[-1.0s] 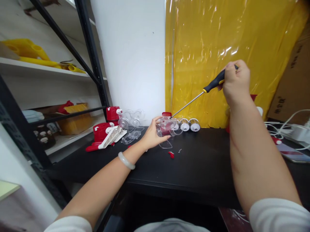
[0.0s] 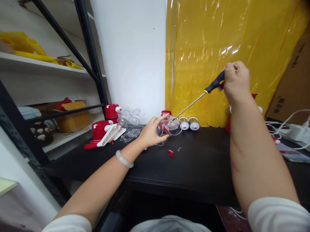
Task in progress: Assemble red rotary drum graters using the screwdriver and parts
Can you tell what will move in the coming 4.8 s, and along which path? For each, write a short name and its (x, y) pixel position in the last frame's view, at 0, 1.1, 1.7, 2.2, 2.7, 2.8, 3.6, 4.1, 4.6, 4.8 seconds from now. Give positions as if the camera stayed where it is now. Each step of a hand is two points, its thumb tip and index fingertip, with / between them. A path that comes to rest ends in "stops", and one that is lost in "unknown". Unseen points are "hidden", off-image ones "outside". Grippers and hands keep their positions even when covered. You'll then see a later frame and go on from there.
black and yellow screwdriver: (205, 92) (204, 94) (201, 95) (201, 95) (201, 97) (201, 97) (204, 112) (208, 122) stops
left hand: (166, 136)/(168, 115) (167, 137)/(170, 116) (168, 137)/(170, 116) (168, 137)/(170, 116) (167, 137)/(171, 116) (167, 137)/(170, 116) (163, 136)/(172, 120) (164, 138)/(174, 123) stops
right hand: (226, 63)/(226, 71) (222, 62)/(223, 72) (217, 64)/(220, 73) (222, 67)/(216, 72) (224, 67)/(213, 74) (220, 72)/(212, 73) (228, 98)/(220, 100) (234, 110)/(224, 113) (231, 113)/(221, 115) (226, 112)/(219, 115)

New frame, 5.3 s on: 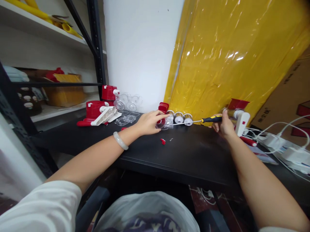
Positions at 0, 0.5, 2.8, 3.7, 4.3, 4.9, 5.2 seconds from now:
right hand: (224, 111)/(214, 116) (220, 112)/(212, 116) (216, 113)/(212, 116) (219, 112)/(214, 119) (215, 114)/(212, 117) (217, 113)/(216, 116) (222, 112)/(220, 115)

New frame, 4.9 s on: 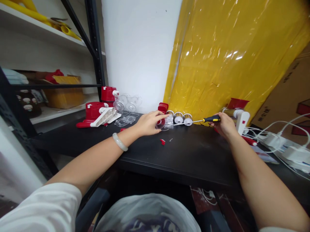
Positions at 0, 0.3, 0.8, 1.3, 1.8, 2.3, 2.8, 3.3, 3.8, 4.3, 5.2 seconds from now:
black and yellow screwdriver: (202, 120) (206, 119) (207, 122) (199, 123) (197, 125) (196, 126) (196, 127) (196, 127) (196, 127) (196, 127) (189, 131)
clear plastic grater housing: (165, 121) (167, 121) (171, 105) (168, 105) (167, 115) (163, 113) (168, 107) (171, 107) (168, 106) (161, 116) (156, 115)
left hand: (160, 129)/(170, 115) (160, 128)/(170, 115) (165, 112)/(176, 120) (163, 115)/(161, 95) (166, 120)/(157, 110) (161, 118)/(154, 106) (160, 115)/(174, 111) (161, 119)/(173, 124) (156, 115)/(160, 98) (157, 119)/(147, 111) (133, 100)/(128, 97)
right hand: (217, 112)/(215, 115) (221, 111)/(220, 114) (221, 113)/(220, 115) (214, 118)/(213, 118) (209, 121)/(209, 121) (208, 120)/(208, 122) (207, 120)/(207, 124) (207, 120)/(207, 124) (208, 122)/(207, 124) (208, 122)/(207, 124) (199, 132)/(198, 129)

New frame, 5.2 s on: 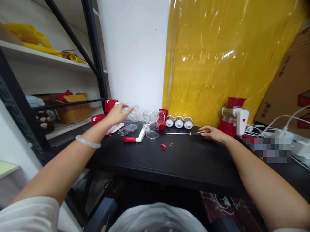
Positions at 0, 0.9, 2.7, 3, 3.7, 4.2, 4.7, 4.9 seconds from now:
clear plastic grater housing: (153, 122) (153, 122) (153, 122) (153, 122) (153, 104) (166, 103) (168, 103) (173, 106)
red grater base with white knob: (98, 120) hidden (175, 131) stops

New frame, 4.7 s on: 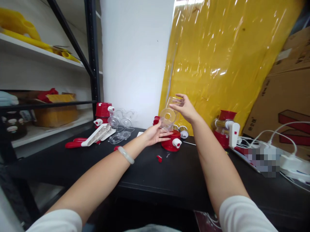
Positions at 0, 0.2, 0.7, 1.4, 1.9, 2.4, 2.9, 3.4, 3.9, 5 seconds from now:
clear plastic grater housing: (170, 114) (176, 117) (180, 121) (176, 121) stops
left hand: (162, 121)/(170, 125) (163, 122)/(164, 125) (173, 144)/(169, 127) (174, 142)/(169, 128) (173, 141)/(170, 129) (173, 142)/(170, 130) (173, 141)/(171, 129) (173, 141)/(170, 129) (162, 132)/(159, 123) (174, 142)/(170, 127)
right hand: (170, 106)/(175, 95) (175, 108)/(178, 94) (182, 111)/(183, 101) (180, 113)/(178, 103) (178, 112)/(177, 102) (176, 114)/(177, 106) (173, 114)/(182, 107) (173, 113)/(186, 107) (172, 112)/(186, 107) (189, 124)/(193, 127)

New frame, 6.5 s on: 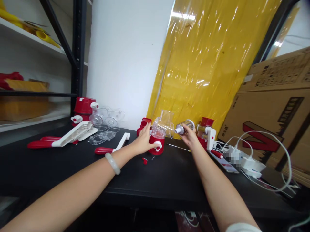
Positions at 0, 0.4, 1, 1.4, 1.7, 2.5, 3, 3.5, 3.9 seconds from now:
steel grater drum with white ends: (185, 128) (177, 131) (168, 130) (167, 130) (167, 130) (167, 130) (167, 130) (165, 129) (164, 130)
left hand: (160, 146)/(152, 124) (158, 142)/(151, 118) (157, 142)/(151, 119) (157, 142)/(151, 120) (156, 142)/(151, 120) (156, 141)/(152, 120) (156, 140)/(152, 120) stops
right hand: (183, 125)/(188, 124) (182, 126)/(180, 128) (176, 129)/(170, 130) (174, 129)/(172, 133) (175, 129)/(173, 132) (175, 127)/(173, 129) (169, 134)/(170, 129) (170, 134)/(171, 129) (170, 134)/(174, 132)

